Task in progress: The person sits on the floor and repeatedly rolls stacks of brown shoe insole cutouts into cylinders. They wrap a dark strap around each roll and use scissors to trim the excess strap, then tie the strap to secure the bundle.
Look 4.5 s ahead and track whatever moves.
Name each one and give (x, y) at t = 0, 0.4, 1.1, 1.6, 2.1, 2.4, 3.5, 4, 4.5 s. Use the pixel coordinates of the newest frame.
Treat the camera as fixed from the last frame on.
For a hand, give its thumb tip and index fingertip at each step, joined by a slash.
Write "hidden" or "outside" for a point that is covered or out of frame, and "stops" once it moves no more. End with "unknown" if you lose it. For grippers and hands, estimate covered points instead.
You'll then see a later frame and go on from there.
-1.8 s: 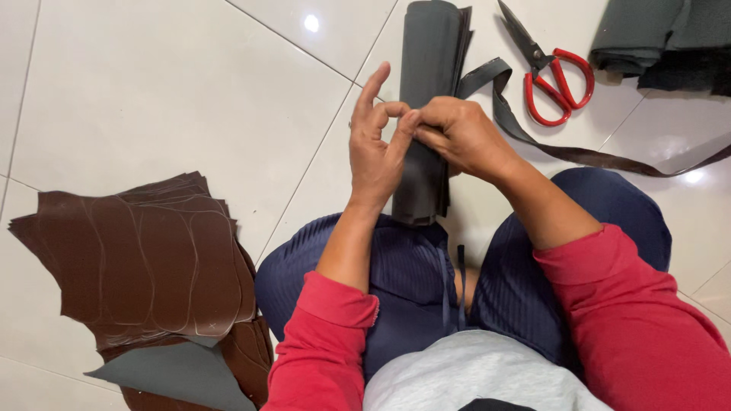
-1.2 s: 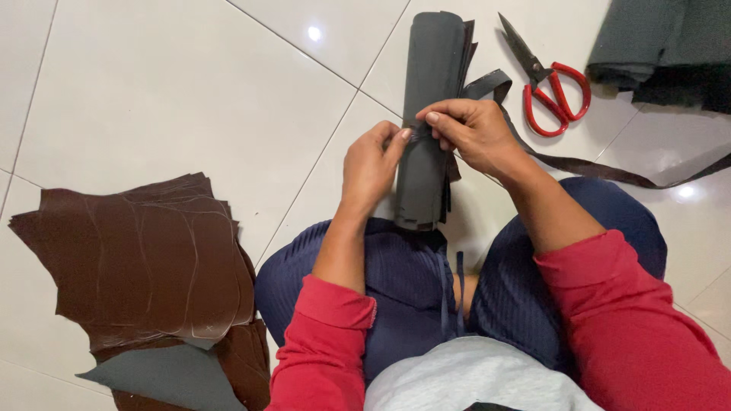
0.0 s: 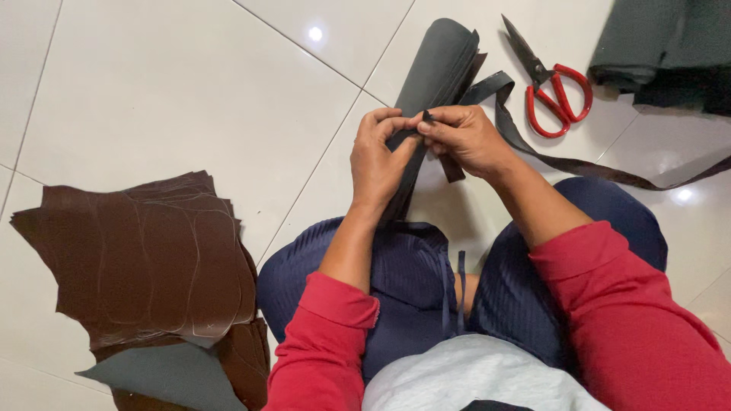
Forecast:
left hand: (417, 137)/(411, 123) (413, 132)/(410, 125) (409, 129)/(403, 126) (409, 132)/(406, 126) (412, 136)/(412, 128) (413, 135)/(413, 129) (419, 138)/(417, 132) (435, 150)/(421, 142) (420, 148)/(412, 147)
right hand: (423, 126)/(413, 124) (433, 138)/(427, 113) (434, 145)/(440, 124) (431, 140)/(426, 129) (438, 152)/(423, 138) (436, 156)/(420, 136) (436, 132)/(433, 131) (443, 139)/(433, 142) (443, 127)/(437, 117)

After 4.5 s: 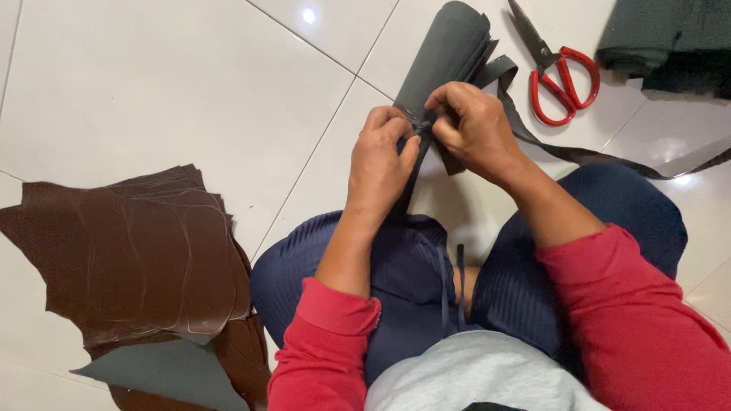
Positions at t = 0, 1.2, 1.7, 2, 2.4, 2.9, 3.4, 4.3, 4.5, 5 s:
grey roll of insole sheets tied with a strap: (425, 108) outside hidden hidden hidden hidden hidden hidden hidden hidden
large stack of brown insole sheets with grey backing: (132, 252) (132, 252) (132, 252) (132, 252) (132, 252) (115, 254) (120, 263) (237, 149) (335, 121) (359, 117)
left hand: (417, 138)/(408, 136) (399, 109)/(395, 86) (408, 108)/(387, 86) (313, 113)/(286, 89) (145, 287)/(101, 311) (202, 294)/(174, 329) (186, 344)/(160, 363) (202, 269)/(174, 265) (246, 191)/(226, 185) (299, 137)/(263, 143)
right hand: (441, 114)/(434, 103) (605, 46)/outside (564, 61)/outside (374, 151)/(365, 122) (251, 223)/(251, 203) (200, 209)/(200, 188) (181, 220)/(145, 167) (324, 107)/(332, 79) (421, 114)/(434, 87) (451, 122)/(460, 102)

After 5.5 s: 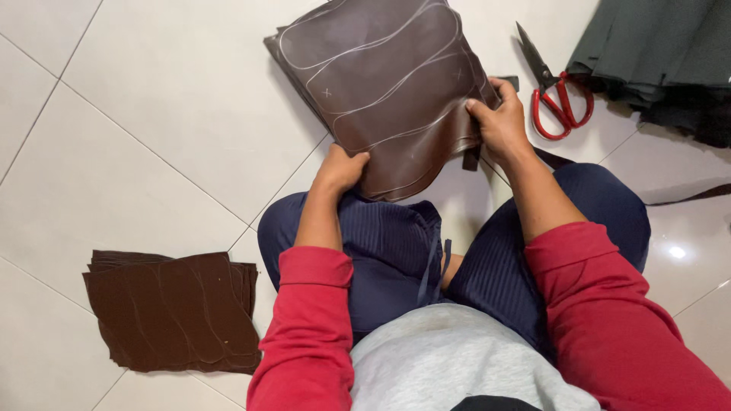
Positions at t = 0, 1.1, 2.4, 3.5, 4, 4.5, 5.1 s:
large stack of brown insole sheets with grey backing: (383, 89) (372, 75) (375, 91) (364, 99) (360, 96) (359, 96) (354, 80)
left hand: (364, 148)/(349, 144) (346, 121)/(337, 114) (352, 145)/(347, 141) (345, 155)/(347, 148) (358, 155)/(343, 148) (337, 138)/(317, 139) (355, 126)/(336, 101)
right hand: (467, 101)/(481, 80) (412, 146)/(415, 138) (385, 139)/(400, 136) (384, 164)/(381, 140) (382, 160)/(384, 129) (378, 141)/(377, 119) (373, 112)/(365, 86)

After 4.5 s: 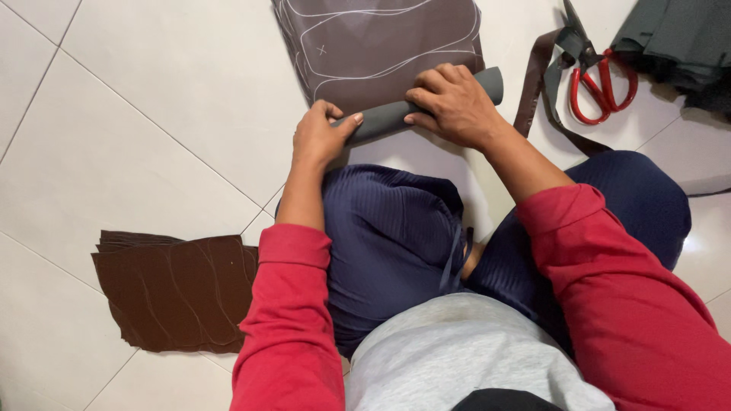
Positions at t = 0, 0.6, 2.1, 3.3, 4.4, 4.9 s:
large stack of brown insole sheets with grey backing: (388, 71) (387, 53) (407, 91) (396, 25) (421, 75) (441, 70)
long dark strap: (568, 135) (568, 135) (568, 135) (568, 135) (625, 152) (642, 138)
left hand: (362, 117)/(339, 118) (383, 104)/(365, 76) (389, 143)/(394, 112) (395, 57)/outside (445, 91)/(441, 84) (455, 97)/(440, 60)
right hand: (407, 122)/(408, 97) (403, 89)/(396, 59) (402, 149)/(407, 106) (406, 52)/outside (526, 123)/(514, 100) (486, 93)/(488, 83)

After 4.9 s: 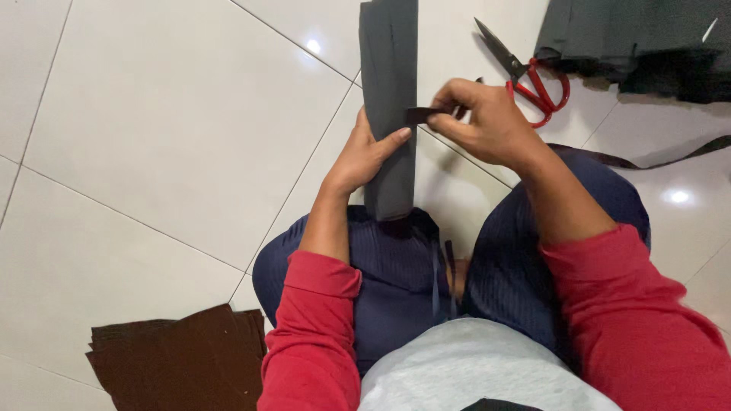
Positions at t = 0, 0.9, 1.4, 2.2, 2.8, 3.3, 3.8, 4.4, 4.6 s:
large stack of brown insole sheets with grey backing: (389, 108) (389, 114) (386, 120) (416, 132) (395, 172) (394, 174) (392, 178) stops
red-handled scissors: (522, 72) (522, 72) (522, 72) (518, 66) (522, 88) (564, 73) (646, 45) (459, 145) (440, 126)
long dark strap: (571, 151) (532, 122) (535, 143) (556, 106) (500, 96) (515, 81) (537, 89) (523, 93) (525, 85)
left hand: (408, 131)/(388, 99) (388, 117)/(398, 113) (359, 109)/(394, 114) (420, 172)/(416, 110) (393, 195)/(412, 147) (394, 198)/(384, 175) (392, 200)/(383, 175) (392, 203)/(396, 169) (391, 204)/(404, 162)
right hand: (433, 124)/(434, 114) (428, 94)/(442, 76) (476, 144)/(465, 146) (500, 72)/(513, 59) (523, 108)/(544, 104) unknown

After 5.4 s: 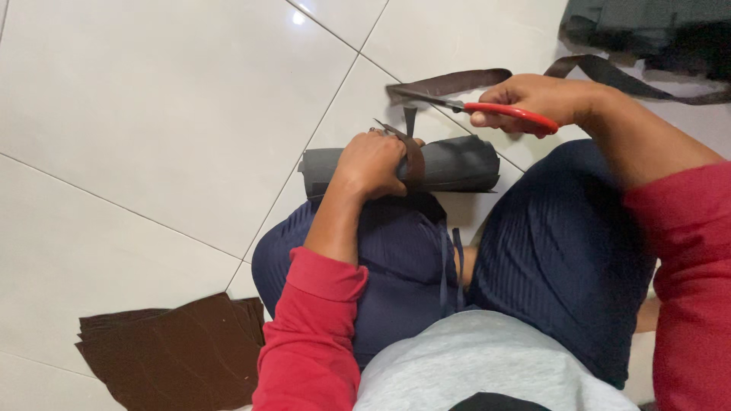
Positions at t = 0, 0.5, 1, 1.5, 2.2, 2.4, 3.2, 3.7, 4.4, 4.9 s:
large stack of brown insole sheets with grey backing: (401, 169) (381, 99) (382, 89) (387, 86) (398, 89) (398, 86) (393, 89) (392, 91) (396, 83) (401, 92)
red-handled scissors: (468, 107) (542, 44) stops
left hand: (398, 192)/(401, 157) (394, 124)/(375, 64) (379, 106)/(368, 47) (400, 116)/(366, 49) (409, 108)/(366, 67) (401, 105)/(370, 59) (394, 118)/(375, 62) (402, 108)/(368, 63) (402, 102)/(394, 68) (377, 81)/(375, 83)
right hand: (470, 122)/(494, 132) (528, 66)/(560, 65) (392, 96)/(391, 86) (384, 74)/(378, 64) (398, 84)/(399, 85) (400, 96)/(394, 82) (405, 107)/(398, 98) (399, 83)/(411, 85) (411, 73)/(421, 91) (411, 95)/(410, 82)

